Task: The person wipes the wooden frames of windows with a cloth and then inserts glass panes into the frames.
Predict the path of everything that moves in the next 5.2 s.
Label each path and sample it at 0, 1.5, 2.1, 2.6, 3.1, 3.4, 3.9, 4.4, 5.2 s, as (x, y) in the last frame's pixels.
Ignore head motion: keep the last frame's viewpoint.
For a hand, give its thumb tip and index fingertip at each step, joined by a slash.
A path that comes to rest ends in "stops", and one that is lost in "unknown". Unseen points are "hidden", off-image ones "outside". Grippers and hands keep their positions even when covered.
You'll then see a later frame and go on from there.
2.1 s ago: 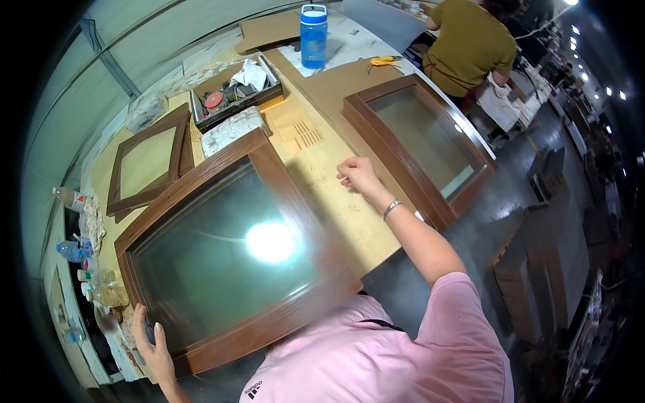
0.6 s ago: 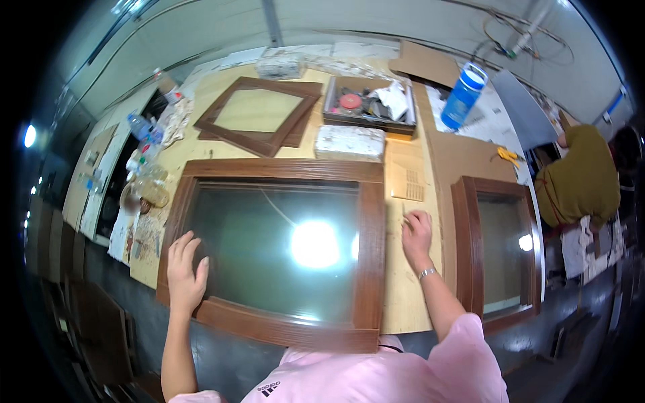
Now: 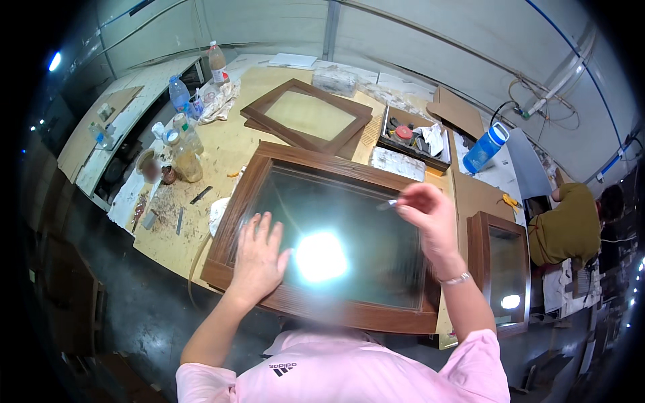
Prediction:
large wooden frame with glass pane: (333, 238) (333, 238) (333, 238) (333, 238) (333, 238) (333, 238) (333, 238) (333, 238) (346, 247)
small metal blade: (388, 205) (250, 208) hidden hidden hidden hidden hidden hidden hidden
left hand: (285, 254)/(279, 228) (236, 205)/(229, 190) (266, 177)/(274, 171) (277, 161)/(285, 154) (277, 163)/(285, 150) (278, 166)/(287, 138) (273, 184)/(273, 176) (233, 231)/(238, 211) (230, 264)/(230, 250)
right hand: (401, 209)/(405, 195) (261, 237)/(267, 214) (276, 279)/(273, 268) (269, 280)/(267, 271) (267, 282)/(264, 276) (266, 280)/(264, 274) (266, 280)/(266, 272) (347, 267)/(350, 254) (437, 268)/(442, 254)

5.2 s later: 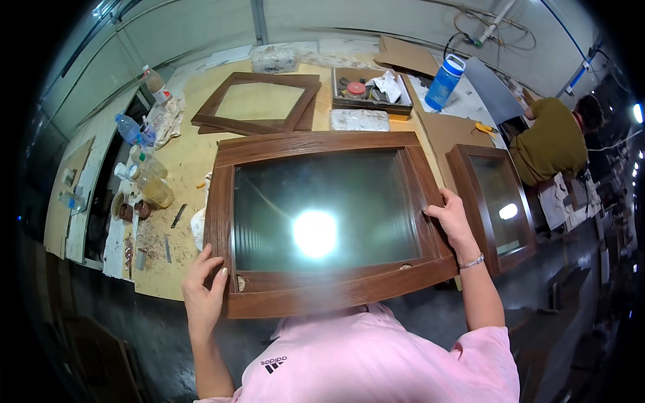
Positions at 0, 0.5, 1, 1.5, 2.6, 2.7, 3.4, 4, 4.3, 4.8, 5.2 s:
left hand: (221, 274)/(217, 260) (213, 265)/(212, 260) (214, 264)/(210, 263) (211, 262)/(208, 262) (214, 264)/(211, 264) (215, 263)/(213, 262) (212, 262)/(214, 251) stops
right hand: (426, 209)/(426, 194) (420, 209)/(425, 192) (421, 207)/(425, 193) (420, 208)/(427, 193) (423, 207)/(432, 186) (425, 207)/(434, 186) (429, 208)/(431, 191) (431, 202)/(427, 192) (436, 224)/(429, 221) (443, 255)/(436, 252) (444, 254)/(437, 255)

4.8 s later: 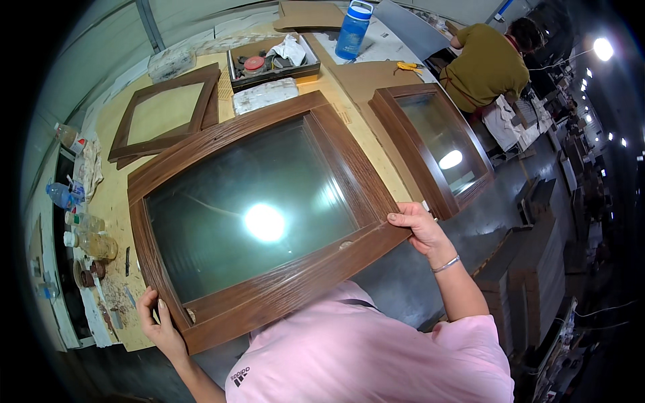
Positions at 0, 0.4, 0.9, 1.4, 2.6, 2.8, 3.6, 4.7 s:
large wooden frame with glass pane: (257, 212) (257, 212) (258, 212) (257, 214) (260, 212) (253, 213) (265, 224) (254, 114)
right hand: (389, 217)/(381, 214) (390, 215)/(383, 217) (392, 211)/(388, 220) (389, 210)/(379, 205) (403, 232)/(393, 248) (378, 263)/(365, 272) (320, 304)/(307, 275) (311, 3)/(316, 15)

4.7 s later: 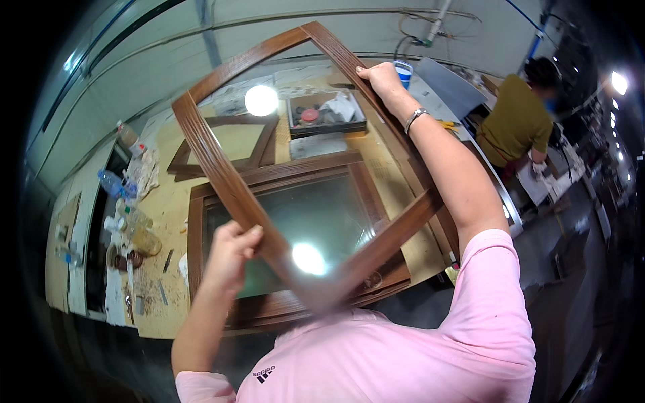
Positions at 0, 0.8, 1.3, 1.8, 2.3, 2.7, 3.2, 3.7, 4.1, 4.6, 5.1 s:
large wooden frame with glass pane: (307, 161) (284, 227) (278, 235) (285, 233) (290, 236) stops
left hand: (259, 228)/(263, 227) (334, 317)/(351, 305) (330, 321)/(344, 310) (219, 298)/(216, 289) (213, 303)/(213, 294) (192, 292)/(196, 285) (316, 283)/(319, 278) (320, 292)/(324, 287) unknown
right hand: (354, 71)/(359, 81) (241, 167)/(249, 163) (240, 172)/(251, 172) (241, 176)/(250, 172) (273, 138)/(278, 132) (411, 188)/(408, 190) (404, 256)/(400, 251) stops

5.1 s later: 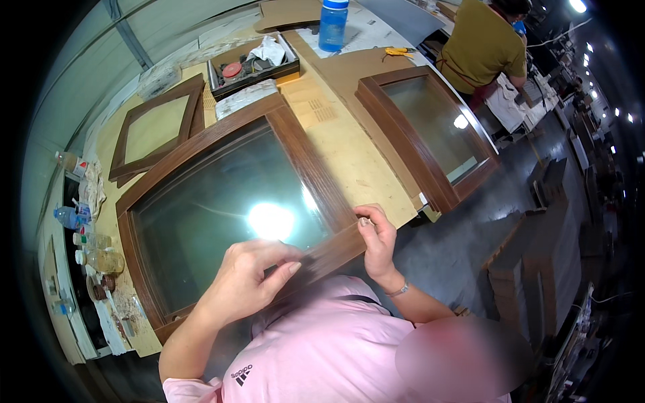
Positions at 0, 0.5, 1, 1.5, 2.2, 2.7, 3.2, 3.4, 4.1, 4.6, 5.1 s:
left hand: (292, 266)/(293, 257) (293, 211)/(297, 200) (300, 222)/(306, 208) (301, 219)/(305, 211) (308, 215)/(307, 212) (305, 215)/(306, 213) (302, 217)/(303, 215) (297, 217)/(298, 210) (244, 275)/(242, 269) (264, 280)/(259, 273) (266, 282)/(259, 275)
right hand: (362, 223)/(354, 213) (361, 224)/(353, 214) (361, 223)/(353, 213) (360, 224)/(352, 213) (360, 224)/(354, 212) (357, 227)/(352, 214) (355, 229)/(351, 215) (353, 231)/(350, 216) (317, 211)/(313, 210) (325, 211)/(323, 212) (326, 206)/(324, 208)

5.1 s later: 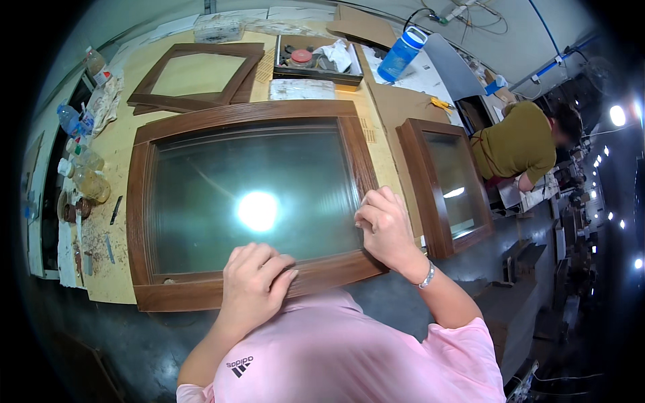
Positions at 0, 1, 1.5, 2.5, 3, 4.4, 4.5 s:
right hand: (364, 220)/(364, 221) (365, 219)/(365, 220) (361, 217)/(364, 214) (367, 219)/(370, 218) (362, 219)/(364, 217) (364, 209)/(370, 203) (354, 204)/(360, 197)

